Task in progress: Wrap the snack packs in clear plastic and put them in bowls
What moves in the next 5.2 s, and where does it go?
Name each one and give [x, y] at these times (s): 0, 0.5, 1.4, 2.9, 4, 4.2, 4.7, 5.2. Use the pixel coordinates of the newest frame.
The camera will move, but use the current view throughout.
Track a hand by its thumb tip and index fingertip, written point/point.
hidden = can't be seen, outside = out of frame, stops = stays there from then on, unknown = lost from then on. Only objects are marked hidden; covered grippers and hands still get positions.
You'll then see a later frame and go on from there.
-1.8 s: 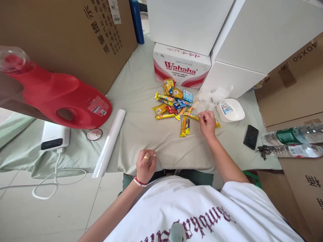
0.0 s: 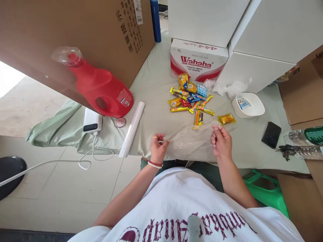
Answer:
clear plastic wrap sheet: [189, 140] [182, 134] [179, 139] [183, 134] [183, 134] [183, 134] [180, 142] [181, 135]
yellow snack pack: [175, 103] [175, 103] [175, 103] [171, 93] [174, 140] [174, 140] [181, 140] [181, 140]
left hand: [172, 138]/[166, 137] [170, 131]/[172, 131] [167, 138]/[171, 133] [171, 141]/[167, 128] [169, 142]/[165, 130] [168, 141]/[165, 130] [155, 161]/[166, 150] [157, 128]/[154, 122]
right hand: [213, 127]/[211, 127] [180, 152]/[171, 145] [189, 145]/[181, 146] [174, 101]/[169, 92] [172, 148]/[171, 135] [171, 147]/[170, 135] [197, 159]/[191, 156] [203, 130]/[201, 127]

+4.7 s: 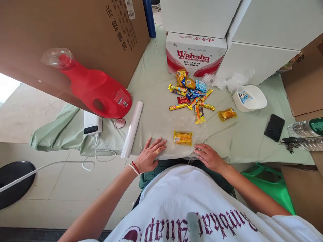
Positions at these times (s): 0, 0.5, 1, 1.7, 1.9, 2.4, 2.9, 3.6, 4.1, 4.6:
clear plastic wrap sheet: [182, 140] [182, 133] [186, 138] [179, 137] [188, 136] [186, 135] [175, 133] hidden hidden [253, 104]
yellow snack pack: [183, 138] [183, 138] [183, 137] [179, 136] [182, 136] [181, 134] [175, 133] hidden hidden [253, 104]
clear plastic wrap sheet: hidden hidden hidden hidden hidden hidden hidden [235, 80] [224, 80] [217, 98]
left hand: [157, 159]/[168, 148] [158, 127]/[154, 121] [177, 142]/[183, 136] [167, 133]/[163, 132] [183, 138]/[185, 137] [181, 145]/[187, 136] [165, 146]/[171, 144] [168, 140]/[171, 138] stops
right hand: [199, 156]/[193, 153] [204, 127]/[202, 124] [185, 124]/[182, 122] [183, 143]/[174, 141] [184, 146]/[176, 144] [198, 137]/[198, 137] [170, 139]/[174, 133] unknown

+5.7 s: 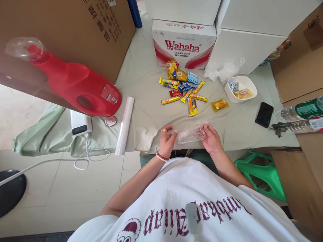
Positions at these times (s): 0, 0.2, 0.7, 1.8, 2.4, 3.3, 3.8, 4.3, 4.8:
clear plastic wrap sheet: [191, 134] [190, 133] [187, 134] [179, 126] [176, 128] [184, 128] [183, 126] [182, 124] [177, 125]
right hand: [204, 126]/[204, 128] [203, 126]/[202, 127] [212, 121]/[211, 123] [190, 124]/[191, 126] [183, 136]/[186, 122] [203, 127]/[203, 127] [188, 118]/[191, 118] [194, 117]/[199, 118] [194, 118]/[197, 119]

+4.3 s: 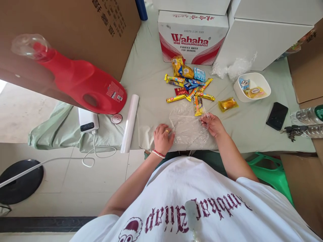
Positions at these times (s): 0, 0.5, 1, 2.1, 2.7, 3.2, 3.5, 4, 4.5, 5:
clear plastic wrap sheet: [188, 126] [183, 127] [189, 131] [186, 128] [186, 128] [186, 128] [186, 128] [186, 128] [185, 128] [182, 122]
yellow snack pack: [187, 72] [187, 72] [187, 72] [187, 72] [192, 66] [183, 127] stops
left hand: [173, 132]/[171, 130] [155, 134]/[153, 131] [178, 123]/[181, 117] [177, 134]/[174, 120] [178, 136]/[174, 120] [179, 136]/[174, 120] [178, 136]/[173, 119] [169, 134]/[171, 124] [164, 147]/[172, 136] [160, 117]/[157, 117]
right hand: [200, 118]/[204, 118] [199, 118]/[203, 119] [197, 122]/[199, 121] [207, 118]/[203, 116] [191, 72]/[191, 63] [187, 133]/[182, 122] [186, 131]/[183, 120] [189, 146]/[187, 131] [196, 137]/[192, 136] [200, 115]/[198, 112]

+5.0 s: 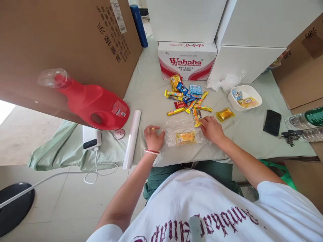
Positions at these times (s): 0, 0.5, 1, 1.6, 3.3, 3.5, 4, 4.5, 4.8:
clear plastic wrap sheet: [184, 134] [185, 136] [182, 139] [194, 137] [246, 95] [241, 97] [244, 96] [247, 95] [247, 95]
yellow snack pack: [185, 137] [186, 137] [183, 137] [185, 136] [246, 95] [241, 97] [243, 96] [247, 95] [247, 95]
clear plastic wrap sheet: hidden hidden hidden hidden [231, 80] [231, 80] [228, 81] [214, 114] [195, 141]
left hand: [161, 130]/[159, 130] [180, 145]/[186, 138] [164, 136]/[162, 133] [186, 148]/[189, 138] [171, 145]/[175, 142] [171, 145]/[175, 142] [172, 146]/[175, 143] [175, 139]/[177, 138] [196, 136]/[196, 134]
right hand: [200, 125]/[198, 123] [184, 127]/[180, 127] [186, 143]/[178, 141] [202, 137]/[201, 131] [246, 88]/[249, 91] [248, 91]/[249, 88] [229, 80]/[236, 80] [220, 123]/[222, 124] [204, 150]/[205, 151]

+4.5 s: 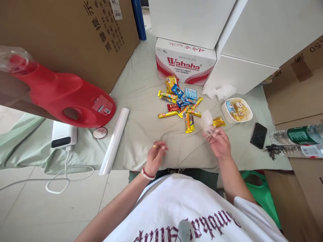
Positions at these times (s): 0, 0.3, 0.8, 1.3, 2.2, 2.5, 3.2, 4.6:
clear plastic wrap sheet: [207, 122] [185, 148] [176, 146] [182, 140] [179, 144] [179, 139] [173, 147] [178, 139]
left hand: [164, 146]/[166, 145] [186, 145]/[187, 142] [174, 144]/[173, 143] [173, 145]/[167, 134] [165, 132]/[165, 132] [166, 134]/[162, 132] [168, 137]/[167, 140] [159, 136]/[154, 139]
right hand: [212, 134]/[214, 135] [193, 160]/[194, 161] [184, 155]/[184, 152] [190, 153]/[186, 149] [198, 144]/[196, 138] [191, 144]/[188, 142] [177, 156]/[174, 147] [180, 168]/[171, 166]

